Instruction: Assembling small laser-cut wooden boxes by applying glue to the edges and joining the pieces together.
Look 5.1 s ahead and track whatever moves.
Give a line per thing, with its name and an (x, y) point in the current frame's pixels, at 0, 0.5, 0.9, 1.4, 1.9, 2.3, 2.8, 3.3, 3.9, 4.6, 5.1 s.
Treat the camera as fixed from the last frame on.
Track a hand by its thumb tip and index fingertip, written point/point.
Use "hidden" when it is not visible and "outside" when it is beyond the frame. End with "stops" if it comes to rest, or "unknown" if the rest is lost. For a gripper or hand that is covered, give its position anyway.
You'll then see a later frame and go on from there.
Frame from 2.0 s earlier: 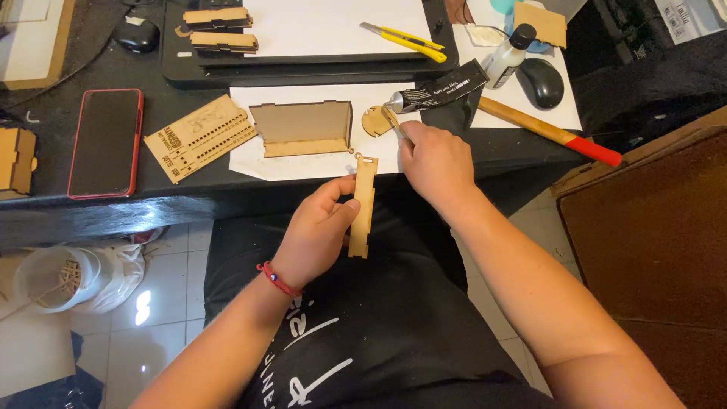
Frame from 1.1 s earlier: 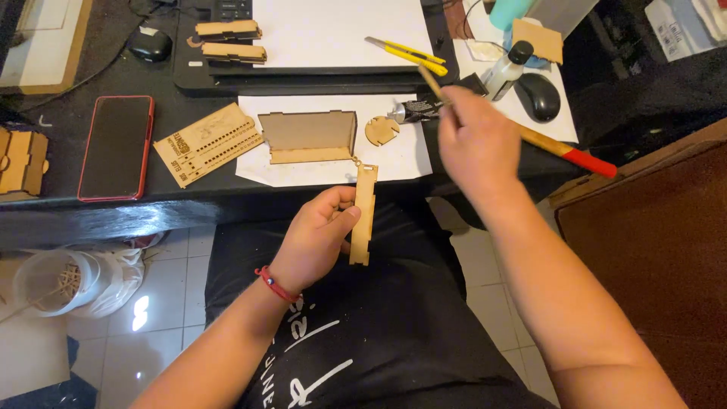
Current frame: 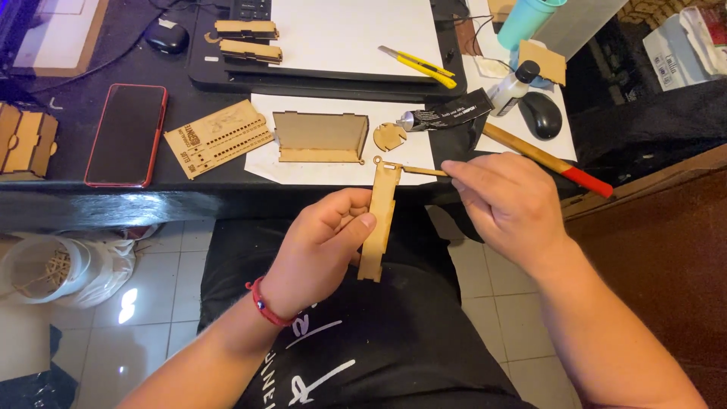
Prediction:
thin wooden glue stick: (432, 172) (434, 185) (436, 183) (438, 190) (443, 167) (422, 204) (416, 223) (417, 219) (415, 238) stops
right hand: (456, 173)/(446, 167) (470, 182)/(454, 185) (471, 182)/(455, 183) (463, 194)/(453, 189) (461, 173)/(448, 163) (446, 201)/(437, 198) (443, 222)/(428, 218) (446, 217)/(429, 216) (448, 234)/(429, 235) (446, 231)/(427, 231) (441, 235)/(429, 234)

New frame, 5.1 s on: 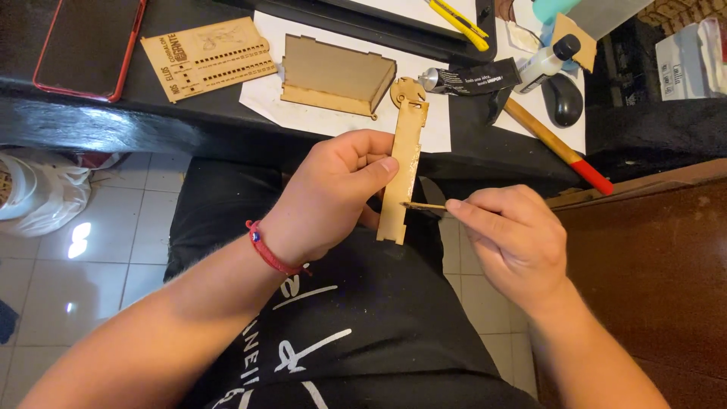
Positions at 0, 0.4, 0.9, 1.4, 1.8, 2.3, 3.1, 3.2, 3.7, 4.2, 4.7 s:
narrow wooden side panel: (402, 172) (406, 173) (408, 173) (413, 182) (414, 183) (417, 181) (420, 185) (420, 186) (418, 183) (414, 180) (411, 180)
thin wooden glue stick: (436, 208) (436, 210) (439, 208) (438, 215) (441, 220) (449, 214) (465, 192) (463, 197) (461, 199) (463, 193) (449, 213)
left hand: (394, 163)/(414, 156) (398, 167)/(416, 156) (400, 168)/(419, 159) (406, 173)/(427, 167) (405, 176)/(428, 167) (406, 176)/(429, 167) (406, 181)/(431, 178) (407, 182)/(428, 178) (405, 181)/(423, 176) (401, 177)/(420, 172) (398, 176)/(420, 167)
right hand: (461, 209)/(450, 206) (468, 211)/(452, 206) (481, 202)/(457, 203) (465, 210)/(451, 211) (471, 216)/(456, 219) (480, 214)/(466, 206) (505, 200)/(485, 185) (503, 206)/(480, 192) (504, 207)/(481, 195) (495, 204)/(487, 194) (486, 218)/(472, 213)

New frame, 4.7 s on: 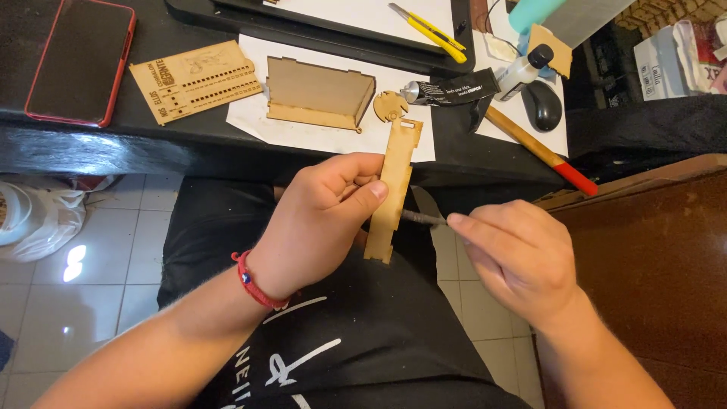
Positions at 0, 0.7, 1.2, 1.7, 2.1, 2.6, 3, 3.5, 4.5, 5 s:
narrow wooden side panel: (393, 191) (274, 142) (300, 127) (359, 65) (334, 77) (332, 70) (327, 74) (329, 70) stops
thin wooden glue stick: (434, 220) (412, 119) (429, 112) stops
left hand: (380, 188)/(402, 178) (266, 151)/(270, 135) (289, 139)/(289, 119) (344, 66)/(353, 67) (357, 72)/(350, 72) (344, 70)/(352, 63) (344, 70)/(348, 65) (342, 58)/(349, 56) (361, 57)/(367, 46) (356, 55)/(365, 48)
right hand: (468, 224)/(453, 220) (429, 131)/(414, 121) (436, 152)/(425, 150) (421, 124)/(413, 141) (376, 121)/(373, 134) (382, 101)/(378, 118) (380, 108)/(376, 123) (380, 106)/(375, 124) (387, 97)/(382, 117) (381, 94)/(386, 116)

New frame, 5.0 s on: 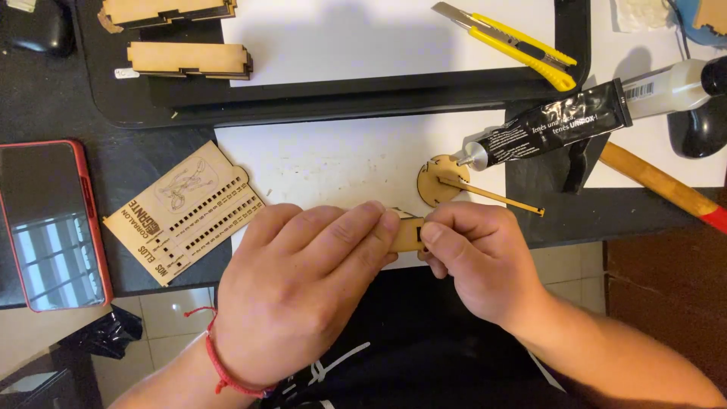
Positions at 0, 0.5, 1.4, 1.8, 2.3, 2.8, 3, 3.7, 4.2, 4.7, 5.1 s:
narrow wooden side panel: (350, 235) (350, 237) (348, 245) (344, 249) (347, 246) (338, 218) (299, 201) (274, 241) (330, 257) (330, 247) (328, 250)
partly assembled wooden box: (352, 232) (354, 229) (338, 225) (337, 226) (342, 229) (339, 225) (309, 220) (315, 195) (324, 209) stops
left hand: (379, 247)/(394, 220) (385, 242)/(397, 222) (298, 278)/(275, 230) (299, 270)/(279, 232) (305, 286)/(272, 201) (248, 247)/(283, 188) (223, 227)/(226, 184) (330, 345)/(271, 229) (250, 275)/(239, 251) (275, 258)/(281, 253) (270, 270)/(279, 260)
right hand: (426, 227)/(435, 262) (425, 231)/(433, 262) (394, 254)/(410, 232) (393, 257)/(407, 235) (390, 262)/(406, 229) (398, 265)/(450, 189) (392, 273)/(436, 185) (373, 208)/(350, 143) (351, 191)/(320, 167) (294, 170)/(288, 160) (288, 164)/(297, 162)

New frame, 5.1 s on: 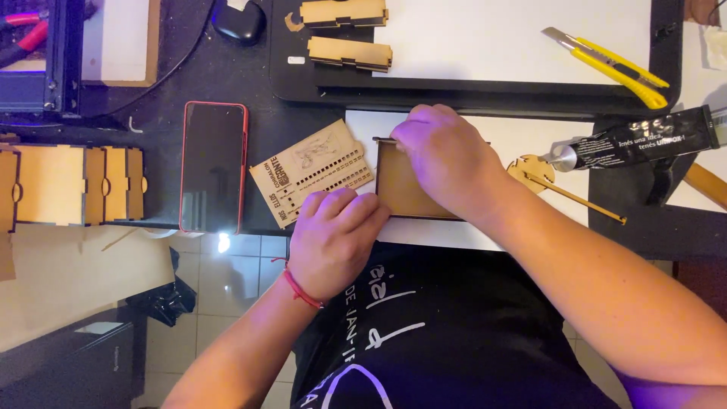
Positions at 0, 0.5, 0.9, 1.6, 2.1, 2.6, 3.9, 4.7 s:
engraved perforated wooden lid: (311, 170) (311, 170) (311, 170) (311, 170) (315, 169) (299, 171) (433, 183) (433, 183)
left hand: (378, 218)/(382, 215) (399, 215)/(398, 211) (394, 222)/(392, 214) (395, 212)/(396, 203) (320, 211)/(296, 137) (280, 186)/(272, 129) (380, 221)/(360, 111) (381, 222)/(368, 121)
right hand: (398, 141)/(402, 143) (383, 146)/(393, 146) (389, 143)/(392, 148) (388, 136)/(397, 150) (390, 148)/(395, 150) (402, 155)/(398, 118) (482, 185)/(471, 187) (483, 183)/(467, 179)

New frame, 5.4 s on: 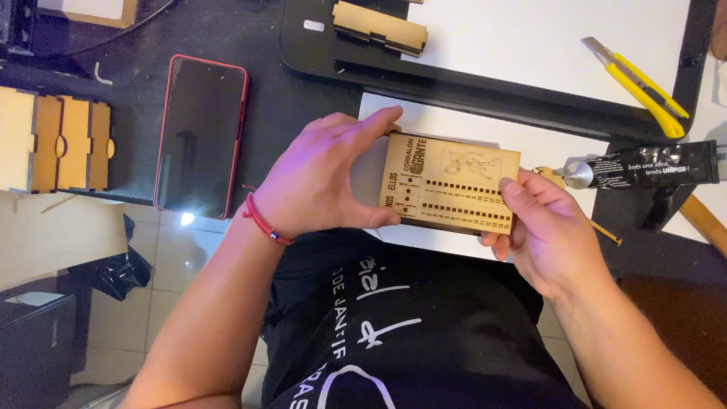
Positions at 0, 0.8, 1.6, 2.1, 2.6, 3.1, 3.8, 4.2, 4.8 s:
partly assembled wooden box: (450, 182) (445, 180) (448, 179) (448, 180) (450, 183) (466, 186) (462, 185) (461, 184) (451, 185)
engraved perforated wooden lid: (451, 184) (450, 182) (451, 181) (451, 181) (453, 182) (461, 184) (466, 184) (450, 173) (356, 166)
left hand: (396, 224)/(397, 113) (395, 223)/(399, 117) (400, 226)/(403, 119) (406, 221)/(404, 128) (410, 220)/(411, 128) (408, 233)/(449, 119) (412, 236)/(449, 125) (442, 210)/(424, 97) (389, 218)/(311, 97)
right hand: (506, 185)/(486, 178) (501, 185)/(489, 185) (500, 184)/(486, 187) (499, 185)/(485, 187) (497, 190)/(483, 189) (529, 210)/(504, 187) (548, 210)/(532, 171) (491, 186)/(498, 143) (434, 217)/(434, 167)

